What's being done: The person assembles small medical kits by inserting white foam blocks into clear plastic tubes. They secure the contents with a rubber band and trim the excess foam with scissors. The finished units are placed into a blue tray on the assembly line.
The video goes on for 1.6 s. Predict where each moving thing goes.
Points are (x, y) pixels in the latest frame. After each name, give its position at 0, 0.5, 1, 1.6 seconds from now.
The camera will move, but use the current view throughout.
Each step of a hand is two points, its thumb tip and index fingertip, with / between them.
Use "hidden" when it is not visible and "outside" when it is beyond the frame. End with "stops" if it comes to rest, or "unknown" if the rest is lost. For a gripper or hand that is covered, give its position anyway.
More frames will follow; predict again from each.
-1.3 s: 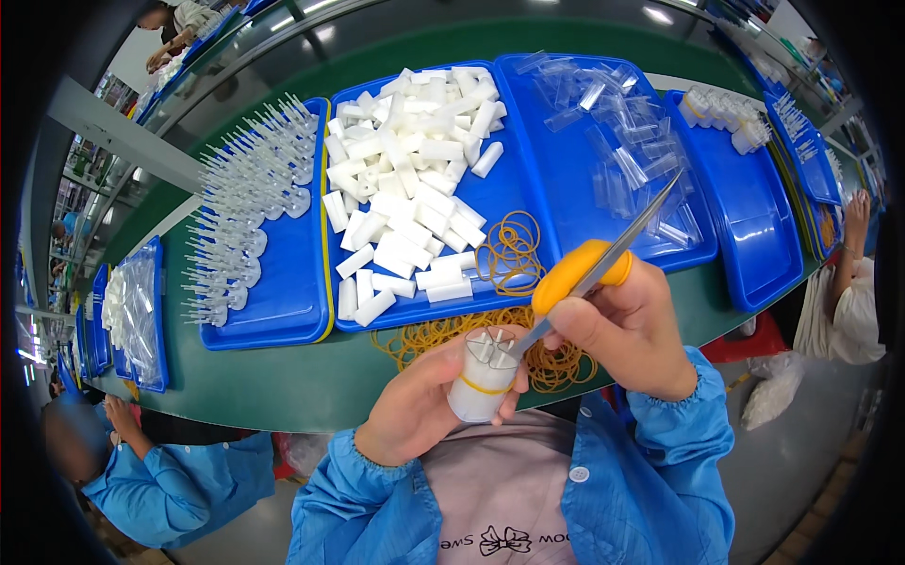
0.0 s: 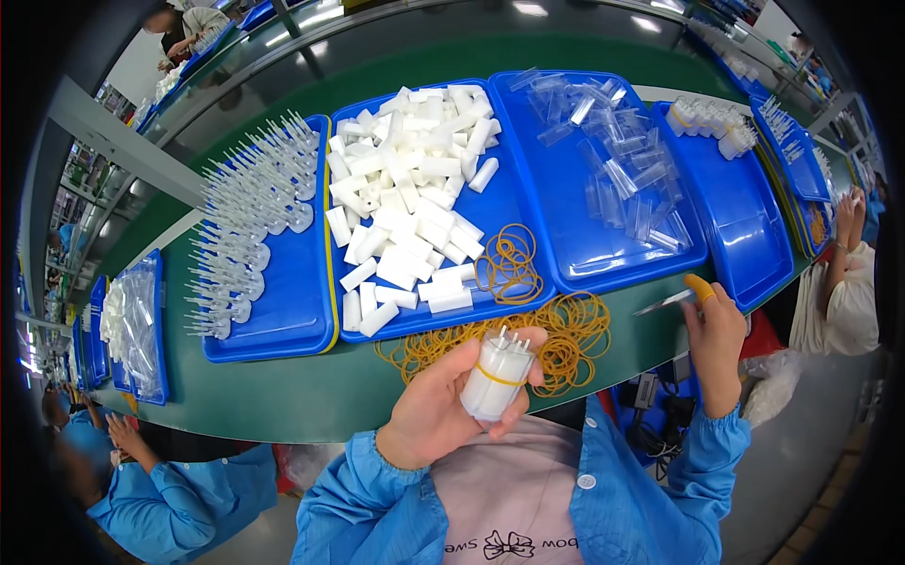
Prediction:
rubber-banded bundle of white foam-filled tubes: (496, 376) (563, 395) (735, 144) (719, 146)
left hand: (470, 332)/(539, 332) (518, 383)/(562, 351) (452, 384)/(466, 350) (465, 396)/(479, 374)
right hand: (690, 304)/(692, 289) (583, 416)/(573, 344) (729, 149)/(749, 131) (714, 143)/(757, 126)

